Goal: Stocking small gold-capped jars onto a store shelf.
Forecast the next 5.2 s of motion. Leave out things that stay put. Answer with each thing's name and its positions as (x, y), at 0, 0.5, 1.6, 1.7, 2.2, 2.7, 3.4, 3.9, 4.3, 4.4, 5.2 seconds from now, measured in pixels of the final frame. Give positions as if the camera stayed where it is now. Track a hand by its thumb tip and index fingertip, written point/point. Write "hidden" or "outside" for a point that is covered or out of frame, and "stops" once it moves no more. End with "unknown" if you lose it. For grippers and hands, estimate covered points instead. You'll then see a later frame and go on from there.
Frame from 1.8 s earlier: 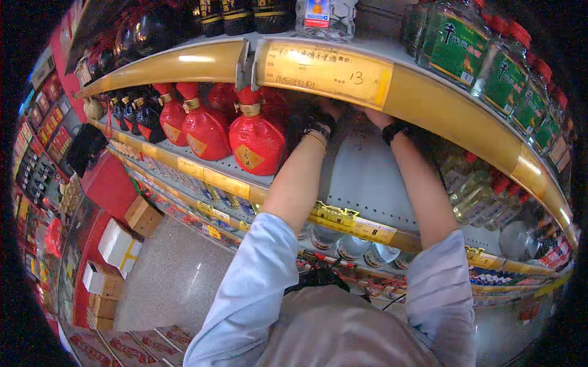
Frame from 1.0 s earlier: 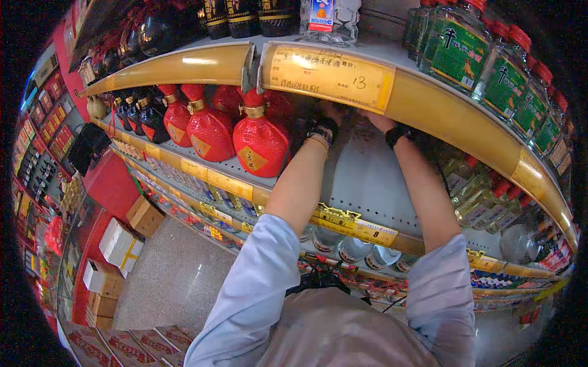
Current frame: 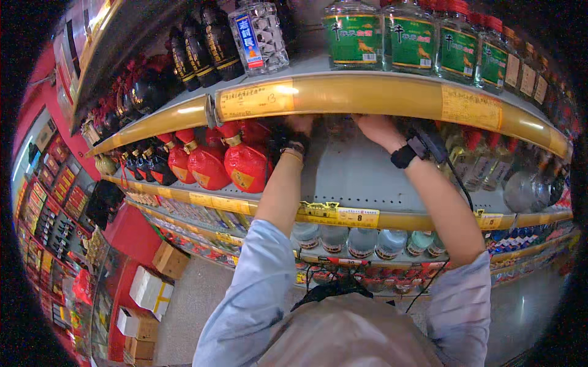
left hand: (310, 103)/(301, 97) (313, 110)/(304, 104) (321, 114)/(305, 106) (315, 107)/(303, 99) (305, 97)/(302, 93) (306, 123)/(305, 124) (218, 285)/(226, 273) (171, 330)/(172, 322) (153, 327)/(155, 323) (149, 321)/(152, 317) (110, 278)/(113, 277)
right hand: (352, 115)/(350, 106) (319, 126)/(330, 100) (329, 118)/(335, 101) (327, 116)/(329, 101) (358, 136)/(365, 119) (356, 181)/(353, 158) (286, 246)/(275, 220) (187, 295)/(181, 279) (154, 295)/(153, 287) (151, 287)/(149, 281) (112, 262)/(113, 260)

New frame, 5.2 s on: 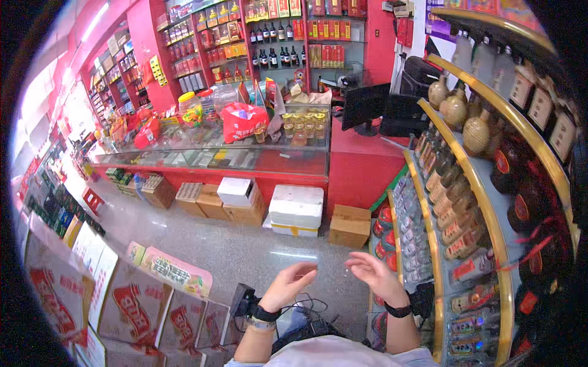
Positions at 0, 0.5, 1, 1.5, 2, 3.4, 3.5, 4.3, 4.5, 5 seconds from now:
small gold-capped glass jar: hidden hidden (312, 108) (312, 108) (310, 107) (309, 98) (309, 104) (324, 166) (323, 185) (304, 258)
left hand: (314, 274)/(317, 266) (303, 190)/(307, 190) (303, 143)/(305, 145) (290, 119)/(292, 121) (285, 117)/(287, 119) (292, 105)/(291, 98) (301, 106)/(304, 99) (323, 171)/(325, 157) (324, 193)/(325, 179) (295, 269)/(300, 251)
right hand: (352, 270)/(351, 254) (332, 193)/(332, 185) (321, 144)/(321, 140) (294, 117)/(294, 118) (306, 104)/(310, 104) (301, 93)/(304, 88) (296, 95)/(302, 90) (317, 159)/(325, 144) (318, 184)/(325, 164) (287, 266)/(310, 241)

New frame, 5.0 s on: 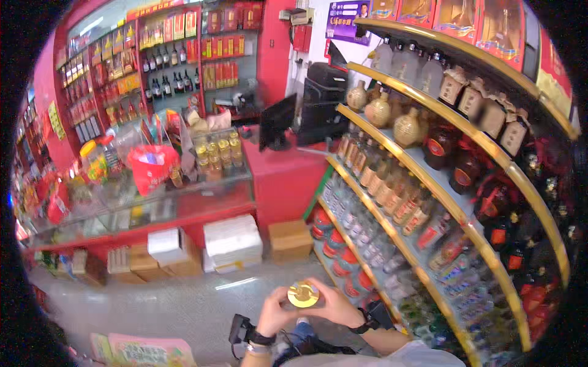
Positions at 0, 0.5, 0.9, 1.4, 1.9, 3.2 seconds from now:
small gold-capped glass jar: (303, 295) (368, 353) outside outside hidden hidden
left hand: (305, 310)/(299, 292) outside/(366, 350) outside outside unknown
right hand: (302, 313)/(306, 279) outside/(379, 343) outside outside unknown

